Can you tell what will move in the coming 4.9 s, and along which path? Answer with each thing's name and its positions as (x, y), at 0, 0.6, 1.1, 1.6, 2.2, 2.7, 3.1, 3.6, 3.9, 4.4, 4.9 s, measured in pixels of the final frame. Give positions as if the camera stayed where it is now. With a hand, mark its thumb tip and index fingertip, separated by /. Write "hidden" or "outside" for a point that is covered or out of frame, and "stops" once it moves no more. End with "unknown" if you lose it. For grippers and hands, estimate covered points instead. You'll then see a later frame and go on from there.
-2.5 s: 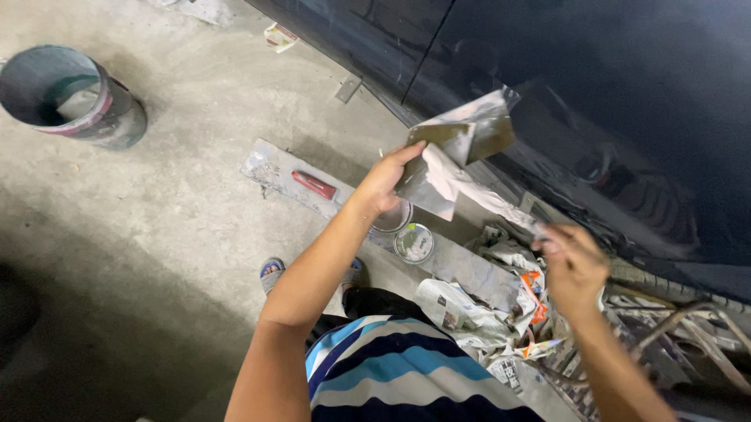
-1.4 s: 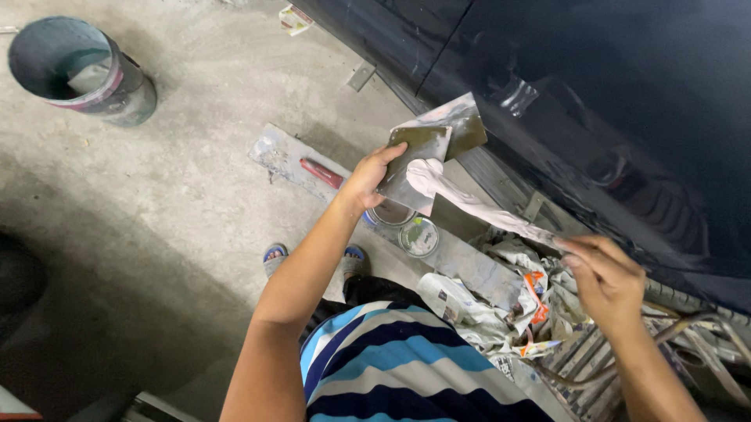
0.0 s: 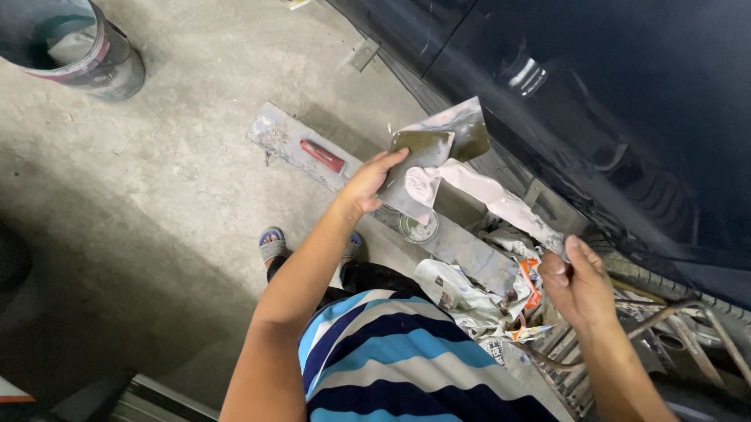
metal spreader plate: (415, 175) (415, 177) (311, 154) (272, 268) (251, 275) (185, 254) (136, 280) (151, 282) (152, 279) (131, 285) (179, 272)
metal spreader plate: (458, 128) (454, 134) (317, 104) (253, 222) (225, 231) (139, 187) (73, 194) (71, 201) (67, 196) (23, 194) (102, 163)
putty-coated mixing stick: (507, 206) (507, 216) (442, 191) (455, 194) (470, 199) stops
red hardener tube: (323, 156) (323, 156) (323, 156) (323, 156) (342, 98) (240, 185) hidden hidden hidden hidden hidden
left hand: (405, 150)/(418, 154) (403, 155)/(417, 160) (290, 142)/(311, 138) (245, 265)/(263, 255) (225, 279)/(244, 269) (147, 267)/(176, 244) (94, 303)/(124, 268) (93, 301)/(124, 267) (93, 302)/(125, 264) (62, 314)/(99, 272) (111, 291)/(142, 251)
right hand: (574, 243)/(566, 255) (567, 254)/(554, 270) (474, 195)/(467, 195) (378, 168)/(379, 154) (345, 150)/(354, 146) (310, 183)/(289, 174) (294, 201)/(253, 181) (298, 201)/(255, 170) (289, 207)/(262, 200) (253, 240)/(230, 236) (260, 248)/(197, 209)

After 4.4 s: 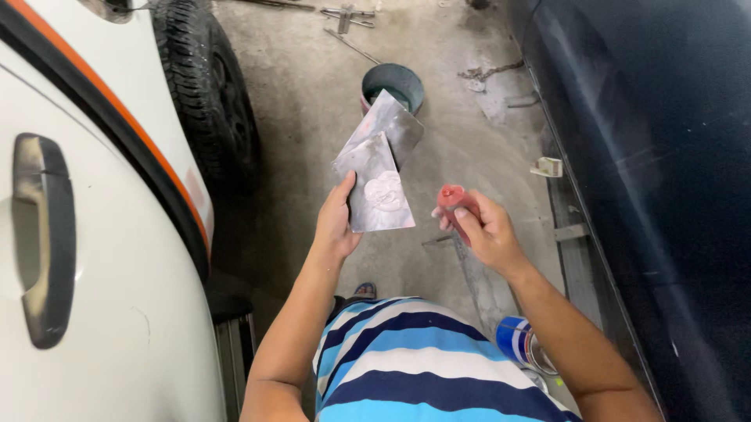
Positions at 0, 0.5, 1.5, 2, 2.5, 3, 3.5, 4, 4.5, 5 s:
metal spreader plate: (374, 185) (403, 195) (435, 219) (440, 231) (401, 217) (399, 224) (411, 182) (324, 87) outside outside
metal spreader plate: (390, 122) (431, 132) (465, 157) (470, 176) (417, 165) (417, 194) (430, 139) (421, 10) outside outside
red hardener tube: (459, 209) (486, 187) (492, 176) (548, 172) (536, 250) (533, 269) hidden hidden hidden hidden
left hand: (349, 172)/(368, 170) (381, 178)/(397, 175) (421, 198)/(437, 198) (429, 211)/(442, 212) (394, 199)/(391, 203) (393, 207)/(397, 213) (400, 163)/(408, 170) (305, 76)/(323, 80) outside/(281, 4) outside
right hand: (455, 206)/(441, 198) (466, 208)/(457, 173) (476, 205)/(472, 195) (485, 231)/(481, 220) (487, 251)/(486, 247) (497, 281)/(507, 283) (501, 202)/(469, 203) (426, 10)/outside outside outside

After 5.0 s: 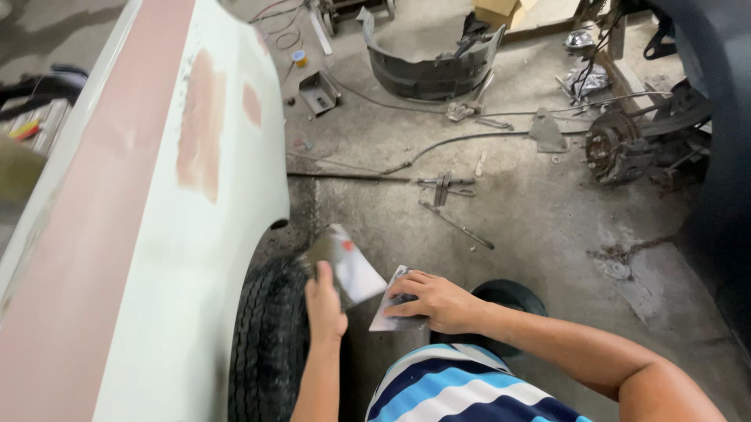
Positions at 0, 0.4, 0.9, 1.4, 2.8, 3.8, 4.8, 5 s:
metal spreader plate: (345, 266) (405, 172) (395, 135) (397, 127) (406, 99) (424, 120) (400, 123) (397, 124)
metal spreader plate: (401, 300) (439, 167) (449, 114) (424, 117) (420, 43) (417, 59) (430, 39) (427, 63)
left hand: (321, 267)/(334, 264) (389, 173)/(407, 168) (381, 131)/(394, 129) (388, 120)/(397, 136) (401, 100)/(413, 107) (411, 119)/(429, 139) (384, 139)/(386, 134) (385, 132)/(388, 123)
right hand: (419, 317)/(383, 312) (441, 179)/(420, 159) (455, 138)/(420, 124) (429, 142)/(401, 128) (443, 67)/(420, 71) (441, 67)/(418, 77) (450, 54)/(426, 57) (458, 72)/(427, 84)

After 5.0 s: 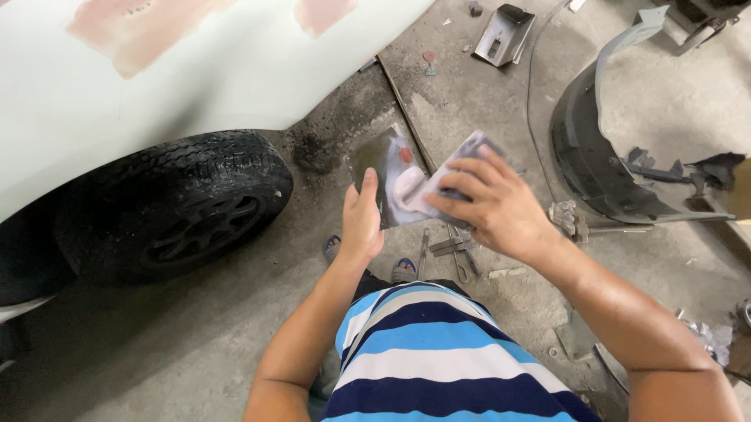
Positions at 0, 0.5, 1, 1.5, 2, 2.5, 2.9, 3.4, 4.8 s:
metal spreader plate: (390, 179) (394, 187) (400, 195) (392, 187) (404, 212) (413, 182) (428, 203) (410, 188) (359, 201)
metal spreader plate: (460, 179) (437, 214) (434, 205) (440, 195) (447, 244) (485, 198) (481, 179) (465, 225) (433, 174)
left hand: (369, 171)/(386, 168) (388, 176)/(401, 198) (378, 188)/(400, 185) (389, 188)/(387, 216) (393, 196)/(417, 199) (394, 172)/(409, 173) (417, 190)/(427, 206) (381, 181)/(397, 175) (328, 200)/(346, 190)
right hand: (473, 221)/(429, 195) (443, 244)/(406, 230) (444, 230)/(414, 207) (454, 230)/(418, 211) (440, 267)/(433, 243) (491, 241)/(454, 209) (486, 214)/(450, 193) (469, 238)/(451, 233) (457, 206)/(407, 190)

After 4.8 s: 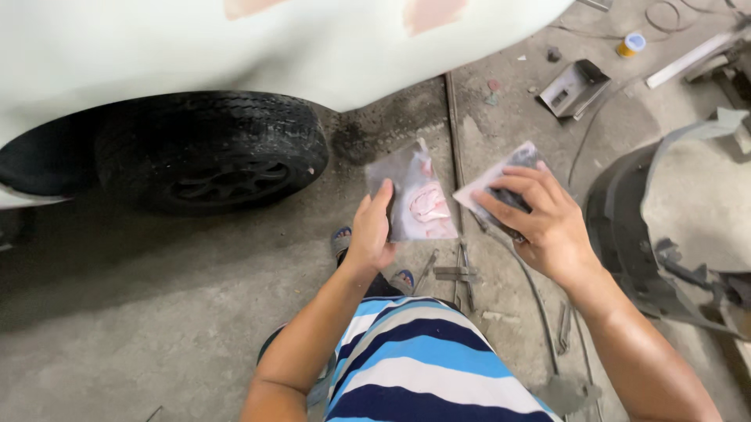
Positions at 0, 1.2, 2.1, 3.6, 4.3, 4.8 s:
metal spreader plate: (413, 195) (433, 212) (434, 200) (410, 189) (422, 186) (445, 193)
metal spreader plate: (503, 193) (457, 240) (477, 242) (446, 238) (461, 236) (486, 215)
left hand: (386, 182)/(404, 181) (416, 197)/(438, 199) (413, 180)/(430, 185) (397, 178)/(415, 186) (415, 178)/(425, 183) (426, 182)/(447, 187)
right hand: (511, 232)/(475, 198) (460, 261)/(440, 233) (476, 254)/(465, 231) (437, 274)/(439, 248) (458, 270)/(431, 241) (483, 248)/(473, 210)

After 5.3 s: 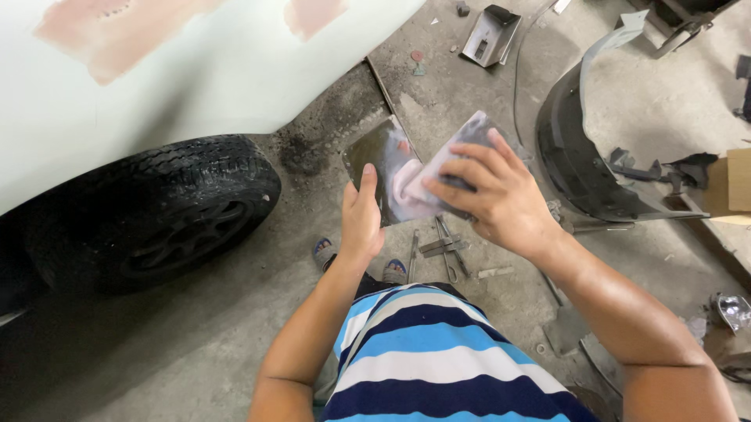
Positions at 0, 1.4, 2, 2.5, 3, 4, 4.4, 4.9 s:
metal spreader plate: (386, 172) (345, 136) (390, 158) (372, 153) (399, 170) (355, 149) (393, 177) (383, 172)
metal spreader plate: (465, 166) (454, 176) (472, 173) (444, 204) (476, 176) (442, 205) (438, 178) (456, 158)
left hand: (367, 166)/(380, 167) (321, 140)/(334, 140) (357, 158)/(375, 153) (354, 153)/(373, 168) (365, 164)/(380, 161) (341, 153)/(360, 147) (363, 170)/(385, 167) (362, 165)/(379, 161)
right hand: (470, 210)/(422, 183) (463, 182)/(452, 149) (485, 192)/(453, 169) (462, 242)/(415, 227) (466, 196)/(444, 176) (458, 247)/(412, 228) (454, 200)/(418, 178) (459, 213)/(414, 188)

